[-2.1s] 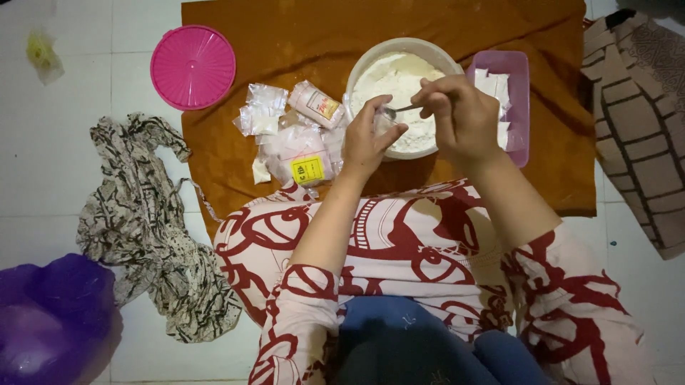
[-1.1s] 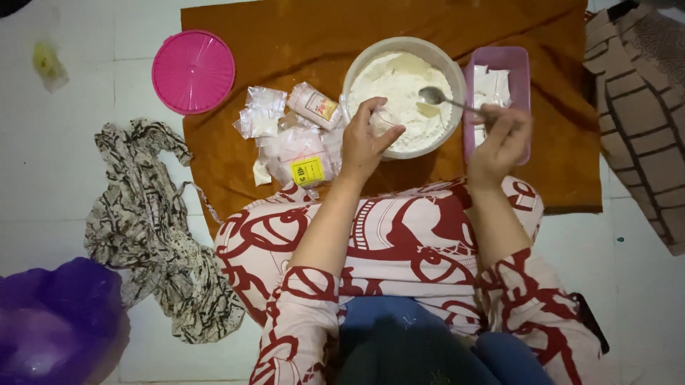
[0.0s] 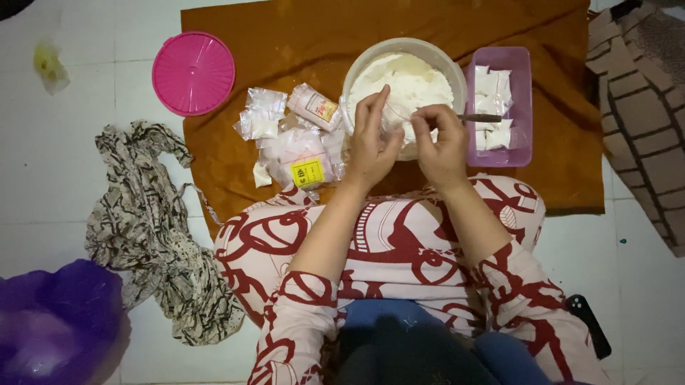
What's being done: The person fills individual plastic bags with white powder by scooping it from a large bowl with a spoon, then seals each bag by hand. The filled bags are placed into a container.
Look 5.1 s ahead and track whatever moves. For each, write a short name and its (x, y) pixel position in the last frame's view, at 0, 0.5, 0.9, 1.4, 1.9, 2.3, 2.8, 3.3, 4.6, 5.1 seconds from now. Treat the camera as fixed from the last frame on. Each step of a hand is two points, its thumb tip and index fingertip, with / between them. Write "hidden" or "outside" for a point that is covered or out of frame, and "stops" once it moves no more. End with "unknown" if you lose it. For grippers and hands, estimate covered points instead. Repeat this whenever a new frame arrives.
left hand: (401, 128)/(390, 88) (391, 117)/(399, 114) (384, 116)/(395, 112) (396, 126)/(397, 121) (402, 129)/(401, 124) (397, 127)/(396, 124) (400, 130)/(398, 125) (403, 131)/(402, 119) (400, 134)/(387, 105) (391, 129)/(369, 103)
right hand: (412, 117)/(414, 117) (421, 109)/(421, 114) (420, 111)/(417, 115) (412, 124)/(416, 124) (410, 126)/(411, 128) (409, 126)/(412, 126) (408, 127)/(410, 129) (408, 128)/(416, 121) (403, 129)/(415, 122) (416, 124)/(425, 122)

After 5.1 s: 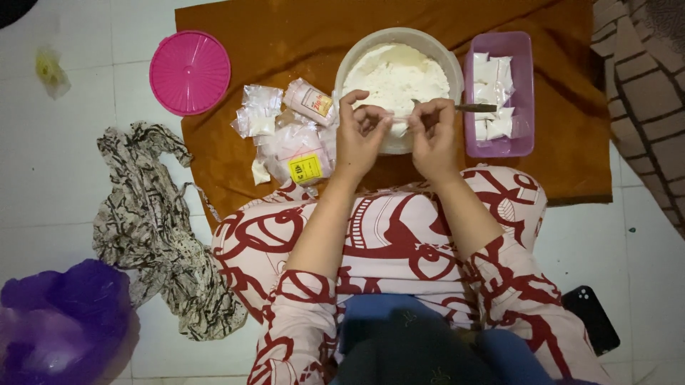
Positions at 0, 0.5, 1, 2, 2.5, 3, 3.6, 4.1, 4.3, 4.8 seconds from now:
left hand: (388, 121)/(364, 96) (384, 117)/(362, 94) (386, 119)/(367, 98) (391, 122)/(372, 111) (382, 115)/(360, 110) (390, 120)/(367, 113) stops
right hand: (413, 116)/(422, 113) (414, 114)/(424, 107) (409, 116)/(420, 106) (404, 118)/(413, 111) (408, 117)/(423, 103) (408, 116)/(424, 102) (403, 120)/(419, 103) (405, 117)/(424, 100) (406, 118)/(425, 99) (406, 119)/(426, 94)

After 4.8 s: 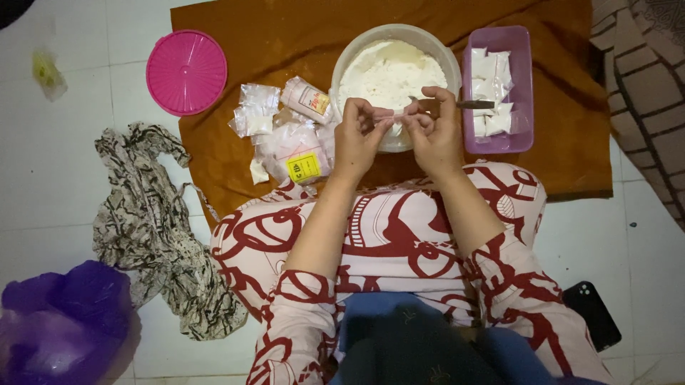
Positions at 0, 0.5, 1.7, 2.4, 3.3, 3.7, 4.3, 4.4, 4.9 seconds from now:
right hand: (406, 115)/(427, 91) (404, 115)/(424, 90) (409, 112)/(420, 105) (406, 114)/(420, 98) (411, 109)/(428, 93) (413, 111)/(430, 96) (407, 114)/(425, 94) (408, 115)/(425, 95) (402, 117)/(416, 111)

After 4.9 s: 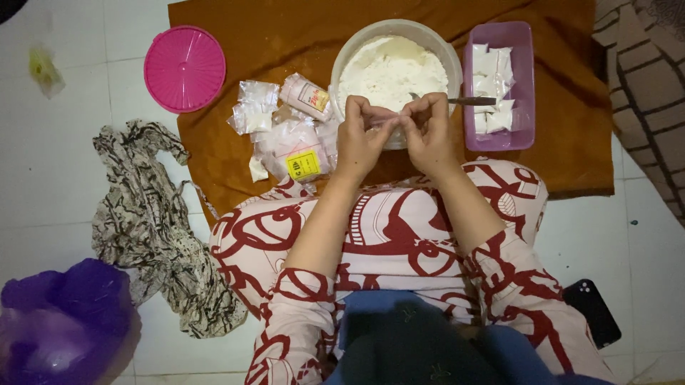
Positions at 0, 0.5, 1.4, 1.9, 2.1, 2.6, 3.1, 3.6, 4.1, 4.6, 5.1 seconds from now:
small clear bag of white powder: (394, 125) (400, 122) (397, 123) (396, 125) (396, 125) (396, 125) (396, 125) (395, 125) (398, 125) (558, 76) (494, 119)
left hand: (399, 120)/(371, 113) (387, 116)/(362, 108) (389, 116)/(363, 112) (392, 119)/(367, 116) (391, 119)/(366, 116) (392, 120)/(367, 116) (391, 118)/(364, 117) (382, 114)/(354, 116) (386, 119)/(353, 116) (388, 121)/(373, 114) (379, 119)/(365, 120)
right hand: (403, 115)/(417, 109) (419, 106)/(434, 102) (406, 114)/(424, 101) (404, 115)/(419, 105) (399, 116)/(418, 101) (400, 116)/(416, 100) (404, 114)/(416, 108) (412, 110)/(432, 105) (402, 120)/(419, 93) (600, 66)/(607, 65) (511, 127)/(514, 123)

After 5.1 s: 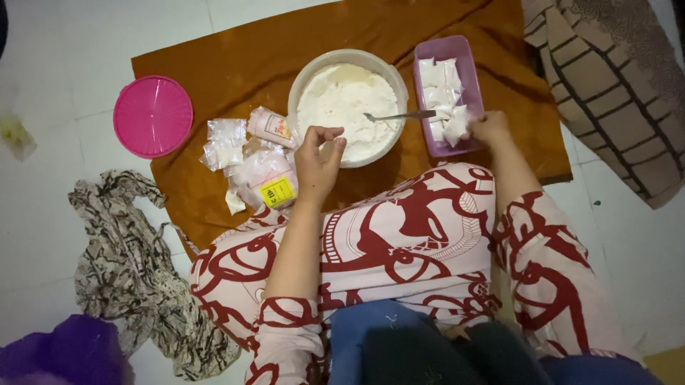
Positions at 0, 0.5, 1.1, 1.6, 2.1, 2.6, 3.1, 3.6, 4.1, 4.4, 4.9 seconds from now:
pack of plastic bags with yellow label: (272, 183) (272, 183) (272, 183) (281, 173) (295, 177) (298, 188) (305, 190) (302, 190) (284, 190) stops
small empty clear plastic bag: hidden hidden hidden hidden hidden hidden hidden (271, 159) (274, 123) (303, 123) (270, 157)
left hand: (342, 138)/(329, 141) (345, 136)/(333, 141) (338, 132)/(331, 135) (282, 170)/(271, 160) (286, 173)/(277, 172) (280, 179)/(281, 179) (289, 183)/(290, 184) (289, 177)/(286, 175) (259, 132)/(253, 125) (286, 135)/(274, 121) (255, 155)/(250, 155)
right hand: (474, 130)/(477, 126) (503, 75)/(508, 73) (367, 139)/(370, 134) stops

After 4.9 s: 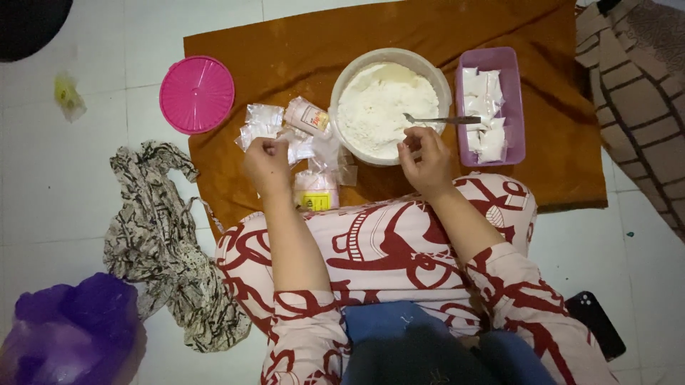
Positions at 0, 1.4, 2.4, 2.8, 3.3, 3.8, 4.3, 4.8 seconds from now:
small empty clear plastic bag: (296, 148) (384, 157) (383, 126) (377, 129) (385, 133) (387, 138) stops
left hand: (282, 144)/(277, 144) (386, 154)/(375, 162) (368, 127)/(365, 118) (363, 130)/(359, 117) (390, 129)/(391, 110) (387, 127)/(389, 112) (382, 128)/(378, 124) (388, 135)/(380, 117)
right hand: (400, 140)/(406, 134) (389, 147)/(390, 132) (406, 123)/(407, 101) (398, 129)/(406, 106) (392, 136)/(398, 120) (393, 132)/(397, 105) (392, 140)/(403, 113) (390, 144)/(404, 120)

